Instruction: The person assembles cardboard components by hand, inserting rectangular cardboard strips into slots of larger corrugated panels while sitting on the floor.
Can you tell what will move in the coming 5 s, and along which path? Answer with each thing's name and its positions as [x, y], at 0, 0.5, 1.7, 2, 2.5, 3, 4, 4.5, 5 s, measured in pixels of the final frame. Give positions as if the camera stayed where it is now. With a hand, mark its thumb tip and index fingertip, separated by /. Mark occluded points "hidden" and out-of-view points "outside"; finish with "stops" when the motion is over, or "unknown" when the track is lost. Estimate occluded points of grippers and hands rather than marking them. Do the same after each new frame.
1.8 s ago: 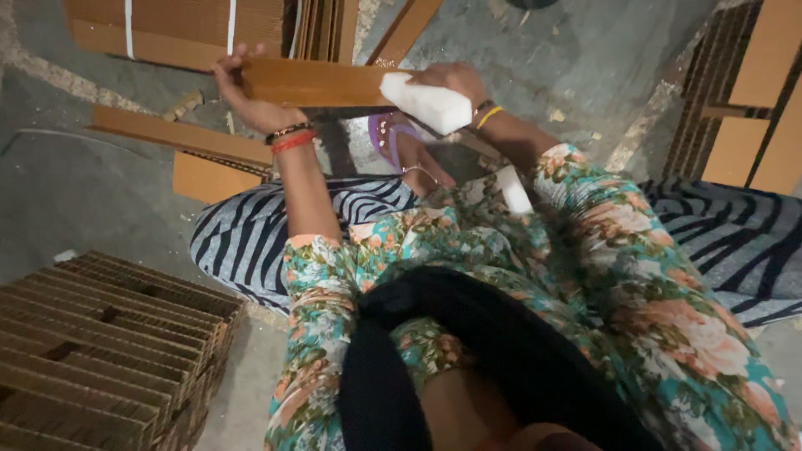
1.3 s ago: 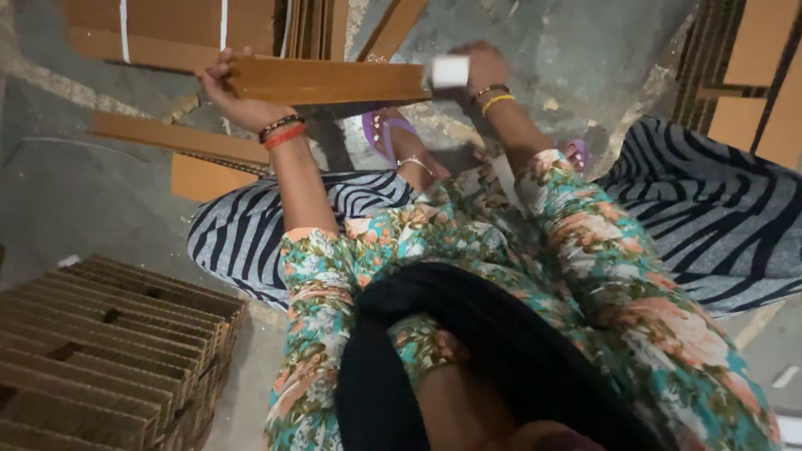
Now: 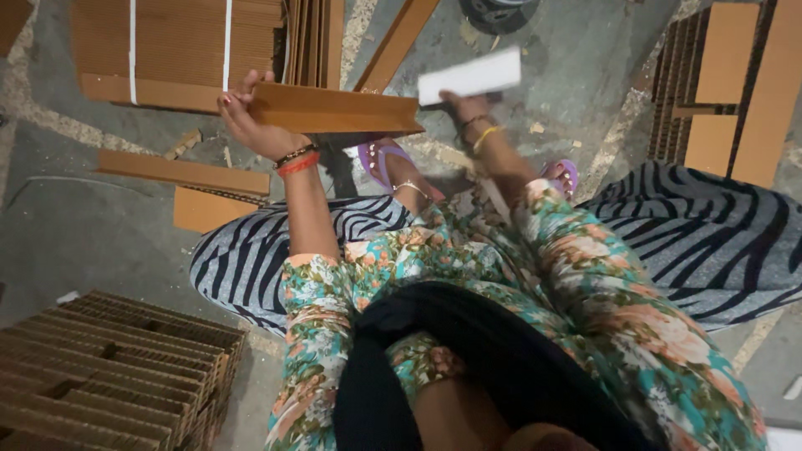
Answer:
white foam sponge block: [470, 76] [425, 75] [470, 26] stops
long folded cardboard strip: [332, 110] [325, 112] [369, 111] [358, 113] [362, 106] [362, 105] [370, 85] [365, 97] [368, 90]
left hand: [223, 99]/[241, 96] [232, 106]/[256, 103] [301, 83]/[309, 84] [302, 92]/[311, 76] [365, 105]/[337, 41] [373, 118]/[337, 43] [390, 86]/[373, 79] [385, 135]/[364, 76] [394, 97]/[377, 73]
right hand: [439, 98]/[450, 99] [403, 109]/[417, 100] [493, 50]/[514, 20] [396, 121]/[380, 53] [366, 158]/[365, 56] [365, 155]/[367, 56] [391, 93]/[395, 77] [384, 123]/[377, 71] [390, 100]/[380, 69]

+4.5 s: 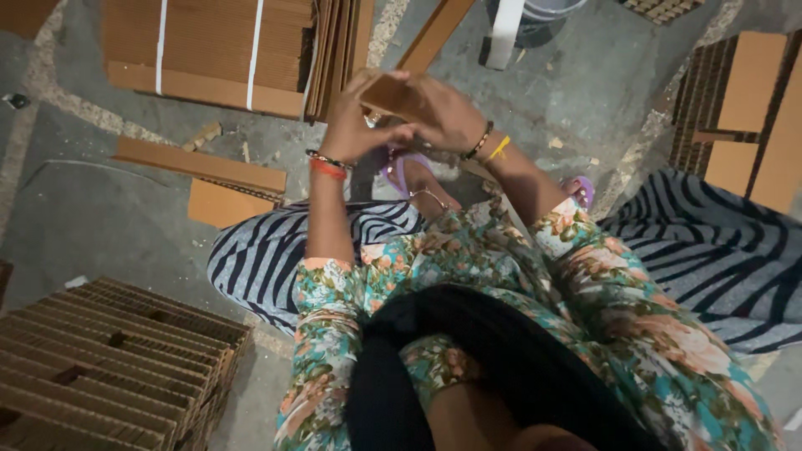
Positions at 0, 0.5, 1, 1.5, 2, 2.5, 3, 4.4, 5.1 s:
long folded cardboard strip: [391, 96] [402, 88] [396, 90] [392, 74] [380, 87] [358, 58] [380, 86] [347, 34] [371, 49]
left hand: [408, 135]/[393, 76] [419, 99]/[405, 74] [419, 108]/[412, 97] [407, 98]/[395, 67] [412, 100]/[402, 85] [405, 109]/[391, 72] [414, 102]/[405, 88] [412, 119]/[403, 87] [396, 92]/[371, 72]
right hand: [408, 124]/[405, 73] [414, 102]/[407, 71] [420, 116]/[413, 89] [414, 129]/[412, 84] [410, 100]/[416, 86] [411, 129]/[404, 91] [410, 108]/[409, 93] [405, 125]/[406, 102] [397, 125]/[396, 97]

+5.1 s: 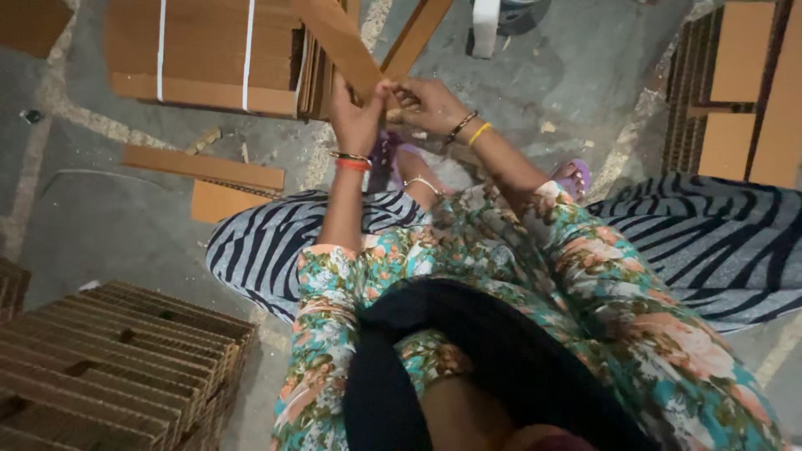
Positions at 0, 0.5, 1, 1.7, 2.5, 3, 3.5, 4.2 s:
long folded cardboard strip: [338, 38] [350, 49] [590, 81] [561, 88] stops
long folded cardboard strip: [416, 36] [416, 36] [416, 36] [416, 36] [380, 67] [385, 108] [392, 92] outside
left hand: [388, 84]/[362, 66] [398, 95]/[378, 85] [380, 93]/[371, 67] [393, 131]/[348, 97] [369, 91]/[338, 49] [399, 84]/[356, 41] [396, 83]/[358, 44] [399, 71]/[389, 39]
right hand: [392, 117]/[389, 89] [394, 103]/[404, 95] [491, 88]/[486, 97] [476, 143]/[488, 152] [449, 14]/[420, 24] [394, 47]/[383, 28] [381, 45]/[373, 33] outside/[409, 24]

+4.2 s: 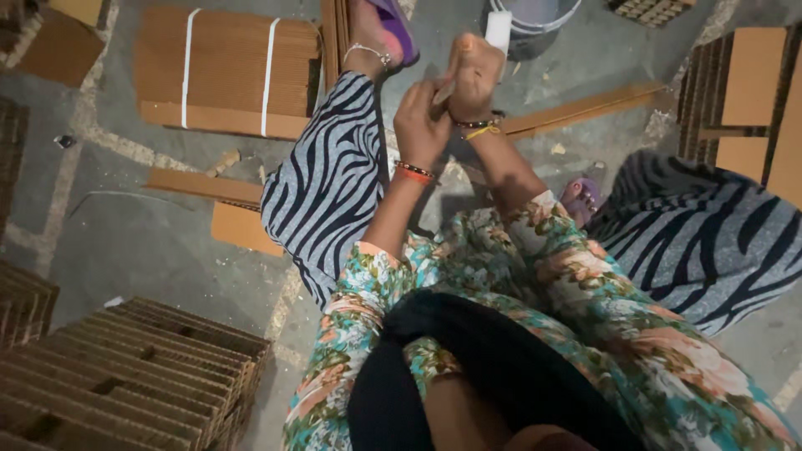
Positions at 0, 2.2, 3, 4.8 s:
long folded cardboard strip: [451, 81] [511, 55] [475, 46] [488, 51]
left hand: [445, 110]/[438, 81] [484, 126]/[458, 83] [468, 112]/[453, 86] [492, 124]/[465, 74]

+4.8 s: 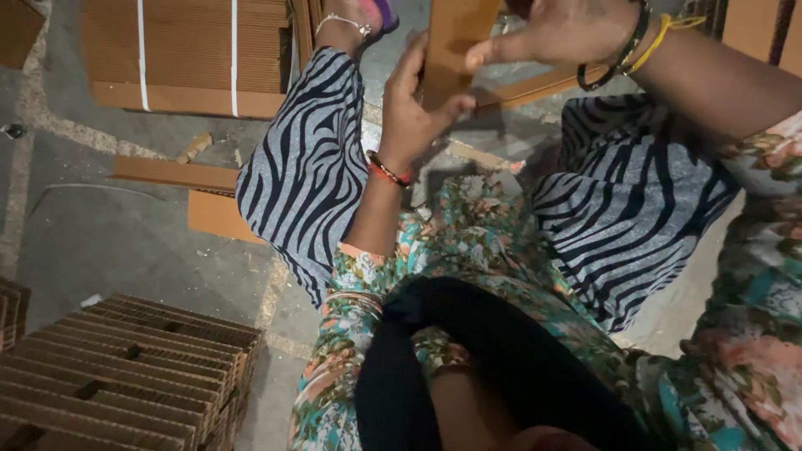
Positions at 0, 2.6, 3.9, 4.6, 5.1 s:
long folded cardboard strip: [457, 38] [460, 51] [490, 41] outside outside
stack of slotted corrugated panels: [737, 25] [737, 25] [737, 25] [737, 25] [739, 70]
left hand: [475, 94]/[440, 30] [460, 92]/[430, 38] [472, 85]/[462, 44] [480, 102]/[466, 75] [423, 55]/[425, 42]

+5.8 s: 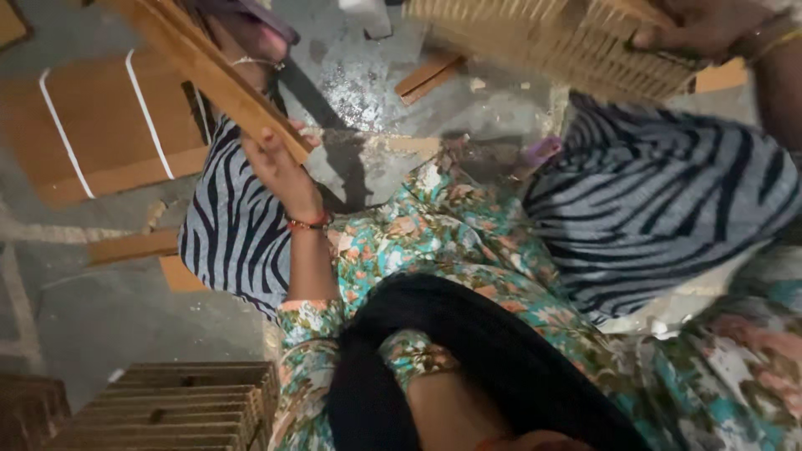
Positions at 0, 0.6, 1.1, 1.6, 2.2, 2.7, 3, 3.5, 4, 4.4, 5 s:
long folded cardboard strip: [432, 75] [432, 75] [432, 75] [432, 75] [432, 75] [432, 75] [432, 75] [432, 75] [432, 75] [432, 75] outside
long folded cardboard strip: [207, 69] [226, 78] [233, 94] [305, 87] [458, 91] [456, 102] [453, 110] [447, 117] [449, 105] [446, 99] [443, 118]
stack of slotted corrugated panels: [551, 38] [473, 116] [477, 55] [449, 83] [437, 83] stops
left hand: [266, 133]/[264, 116] [266, 127]/[274, 115] [270, 130]/[276, 118] [316, 116]/[291, 96] [387, 135]/[378, 112] [337, 113]/[316, 97] [380, 124]/[360, 94] [416, 148]/[387, 80] [423, 142]/[395, 81] [425, 135]/[394, 78] [403, 136]/[383, 101]
right hand: [627, 50]/[609, 10] [485, 128]/[461, 92] [479, 95]/[443, 65] [455, 73]/[441, 48] [472, 102]/[452, 78] [478, 110]/[451, 91] [474, 108]/[449, 95] [475, 120]/[459, 95] [455, 136]/[433, 70] [451, 118]/[432, 66] [443, 14]/outside

